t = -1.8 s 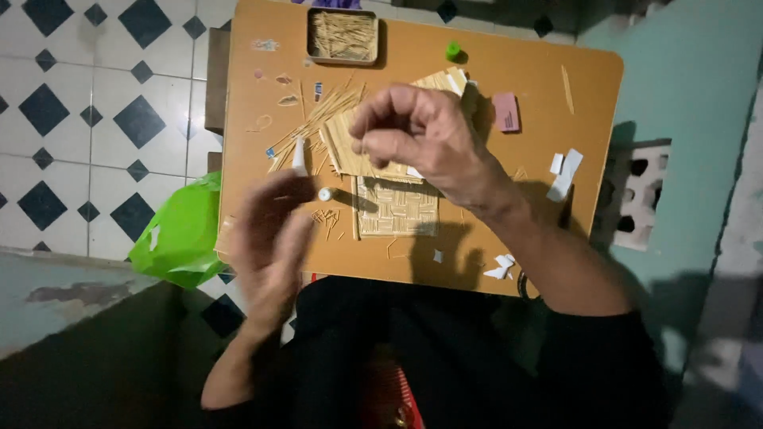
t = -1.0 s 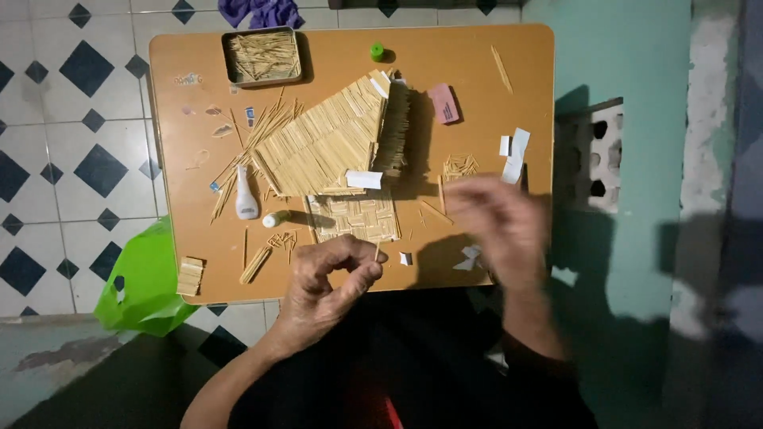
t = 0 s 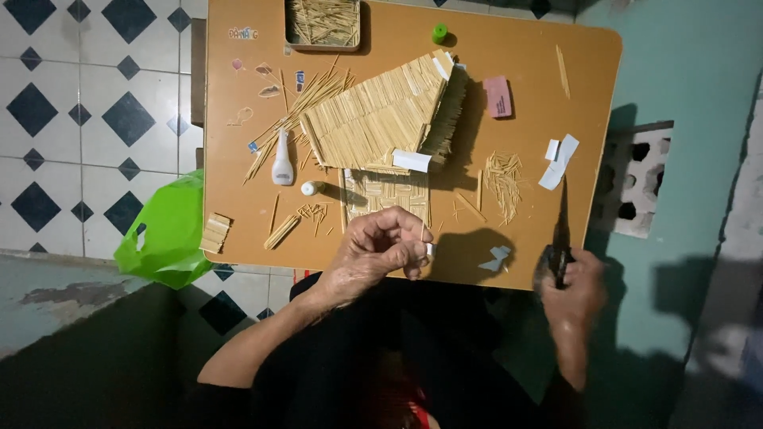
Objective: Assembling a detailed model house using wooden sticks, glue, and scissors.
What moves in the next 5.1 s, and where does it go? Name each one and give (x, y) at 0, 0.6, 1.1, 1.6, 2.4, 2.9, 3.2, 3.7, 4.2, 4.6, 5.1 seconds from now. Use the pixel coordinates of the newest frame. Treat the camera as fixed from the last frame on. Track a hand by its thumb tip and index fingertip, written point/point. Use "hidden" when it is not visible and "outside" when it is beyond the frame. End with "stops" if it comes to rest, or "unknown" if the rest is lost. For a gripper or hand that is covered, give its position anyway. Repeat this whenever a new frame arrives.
large black scissors: (560, 238) (550, 268) (524, 270) (515, 269) (508, 265) (516, 287) (582, 264) (516, 249) (499, 242) (488, 232) (473, 269)
thin wooden toothpick: (423, 231) (457, 229) (473, 225) (480, 234) (481, 240) (491, 255) (486, 252) (465, 259) (453, 258) (432, 243) (424, 234)
left hand: (418, 251)/(429, 241) (445, 249)/(464, 234) (459, 238)/(482, 224) (473, 243)/(493, 232) (477, 248)/(493, 242) (480, 264)/(501, 259) (477, 267)/(486, 263) (470, 277)/(469, 270) (457, 270)/(455, 267) (432, 253)/(436, 247) (420, 239)/(422, 229)
right hand: (548, 279)/(571, 252) (542, 307)/(526, 262) (515, 323)/(503, 245) (495, 310)/(512, 245) (489, 286)/(499, 266) (502, 298)/(502, 281) (530, 271)/(544, 253) (470, 260)/(492, 236) (458, 255)/(474, 233) (451, 246)/(466, 224) (446, 296)/(472, 251)

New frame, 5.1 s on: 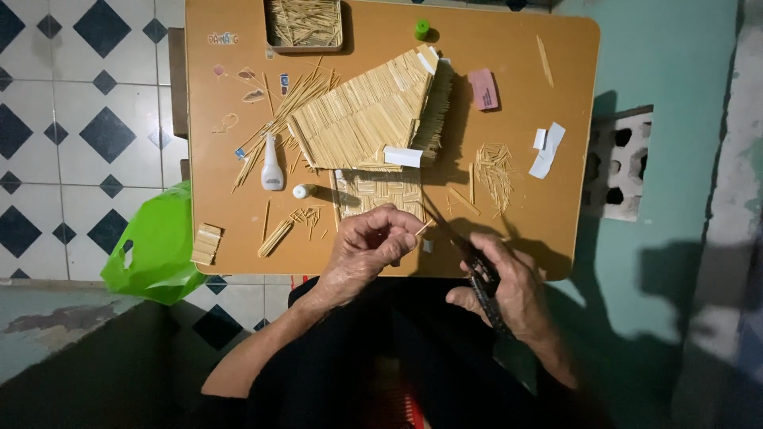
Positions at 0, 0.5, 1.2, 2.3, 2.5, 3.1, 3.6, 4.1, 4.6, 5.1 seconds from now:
large black scissors: (472, 262) (482, 269) (472, 274) (533, 222) (537, 230) (530, 238) (486, 282) (445, 269) stops
thin wooden toothpick: (422, 229) (422, 232) (438, 278) (453, 249) (451, 248) (444, 244) (439, 222) (442, 223) (446, 224) (438, 223)
left hand: (419, 235)/(419, 224) (419, 237)/(421, 229) (431, 276)/(421, 273) (433, 256)/(444, 254) (448, 275)/(444, 251) (438, 246)/(431, 247) (416, 225)/(408, 230) (417, 224)/(388, 224) (430, 229)/(423, 236) (422, 231)/(417, 230)
right hand: (446, 291)/(469, 245) (452, 274)/(469, 240) (450, 271)/(458, 249) (472, 235)/(497, 212) (472, 236)/(500, 219) (467, 237)/(489, 225) (454, 306)/(459, 259) (420, 300)/(427, 254) (423, 275)/(430, 260) (413, 275)/(426, 264)

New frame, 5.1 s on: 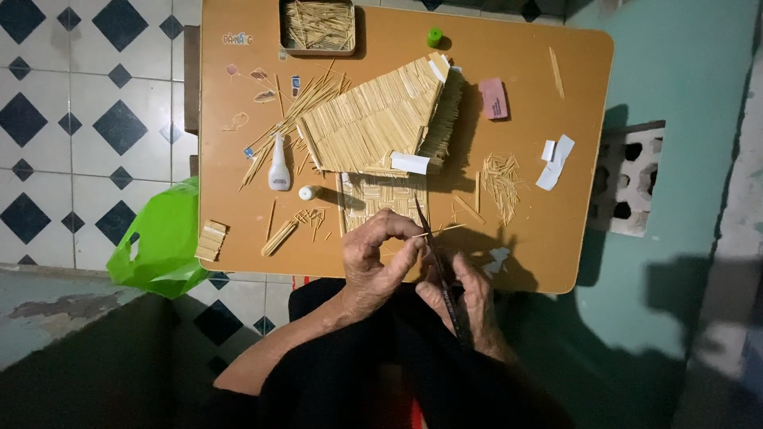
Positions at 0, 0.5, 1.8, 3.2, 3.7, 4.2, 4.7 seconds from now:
large black scissors: (442, 272) (437, 270) (432, 271) (351, 278) (350, 275) (394, 277) (400, 269)
left hand: (425, 237)/(420, 235) (420, 235)/(416, 235) (421, 237)/(415, 234) (317, 251)/(318, 257) (325, 254)/(323, 257) (293, 255)/(290, 258) (293, 257)/(294, 261)
right hand: (414, 281)/(427, 270) (411, 291)/(427, 275) (412, 277)/(425, 267) (342, 290)/(352, 282) (337, 290)/(353, 278) (383, 305)/(385, 264) (397, 289)/(400, 255)

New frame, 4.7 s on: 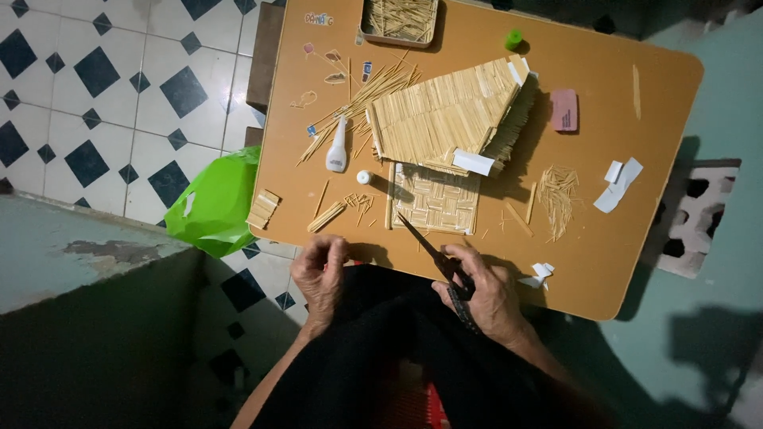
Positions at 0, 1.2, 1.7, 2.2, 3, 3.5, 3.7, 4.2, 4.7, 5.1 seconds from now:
large black scissors: (444, 266) (441, 263) (452, 265) (518, 259) (519, 250) (519, 253) (517, 250) (518, 253) (526, 254) (485, 265)
short wooden stick piece: hidden hidden hidden (359, 222) (348, 188) (396, 161) (402, 151) (413, 130) stops
left hand: (343, 237)/(343, 241) (347, 218)/(351, 228) (326, 217)/(327, 222) (357, 218)/(357, 221) (340, 180)/(337, 182) (396, 155)/(391, 157) (423, 130)/(416, 135) (405, 142)/(413, 130) (357, 123)/(356, 129) (320, 215)/(321, 213)
right hand: (437, 285)/(446, 252) (437, 282)/(446, 253) (441, 284)/(453, 252) (512, 280)/(527, 249) (512, 279)/(534, 245) (510, 281)/(533, 251) (511, 282)/(532, 249) (509, 283)/(532, 250) (509, 283)/(537, 254) (481, 294)/(499, 258)

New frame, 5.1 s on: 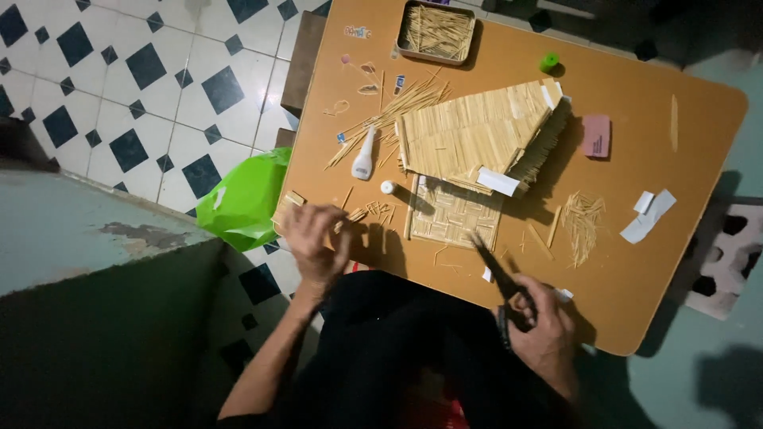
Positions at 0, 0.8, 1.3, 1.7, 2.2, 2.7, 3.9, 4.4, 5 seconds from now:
large black scissors: (503, 284) (457, 277) (458, 276) (458, 277) (460, 277) (461, 279) (500, 228) (515, 234) (530, 240)
short wooden stick piece: hidden hidden hidden hidden hidden (368, 217) (454, 255) (460, 257) (467, 264)
left hand: (343, 220)/(344, 217) (372, 203)/(376, 202) (364, 203)/(366, 202) (379, 206)/(377, 201) (375, 202)/(377, 201) (365, 217)/(363, 218) (453, 257)/(444, 224) (466, 263)/(460, 250) (461, 263)/(460, 255)
right hand: (496, 312)/(518, 278) (459, 305)/(473, 271) (461, 305)/(474, 271) (464, 306)/(476, 271) (463, 307)/(477, 273) (460, 313)/(475, 273) (460, 255)/(498, 215) (471, 252)/(510, 220) (480, 256)/(517, 223)

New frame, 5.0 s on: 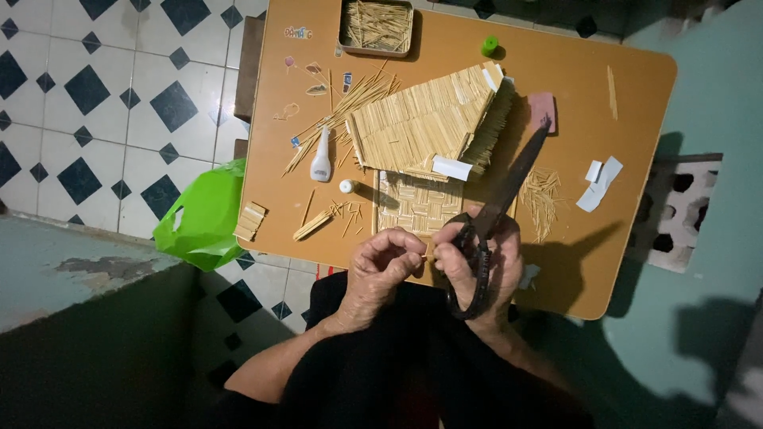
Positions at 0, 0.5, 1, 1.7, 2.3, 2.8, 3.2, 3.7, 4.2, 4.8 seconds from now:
large black scissors: (484, 224) (474, 223) (477, 227) (456, 276) (455, 256) (463, 239) (442, 231) (445, 231) (441, 228) (446, 234)
short wooden stick piece: (428, 256) (430, 258) (431, 257) (412, 239) (423, 280) (423, 261) (399, 252) (401, 253) (403, 254) (408, 256)
left hand: (421, 255)/(421, 247) (429, 265)/(429, 252) (436, 262)/(430, 257) (402, 245)/(401, 242) (427, 277)/(420, 279) (424, 268)/(418, 255) (405, 257)/(402, 248) (399, 258)/(400, 252) stops
right hand: (439, 246)/(470, 210) (435, 249)/(465, 212) (439, 252)/(464, 215) (438, 312)/(457, 258) (435, 268)/(454, 242) (429, 266)/(448, 232) (407, 260)/(427, 227) (408, 256)/(429, 224) (407, 257)/(430, 222) (410, 251)/(433, 222)

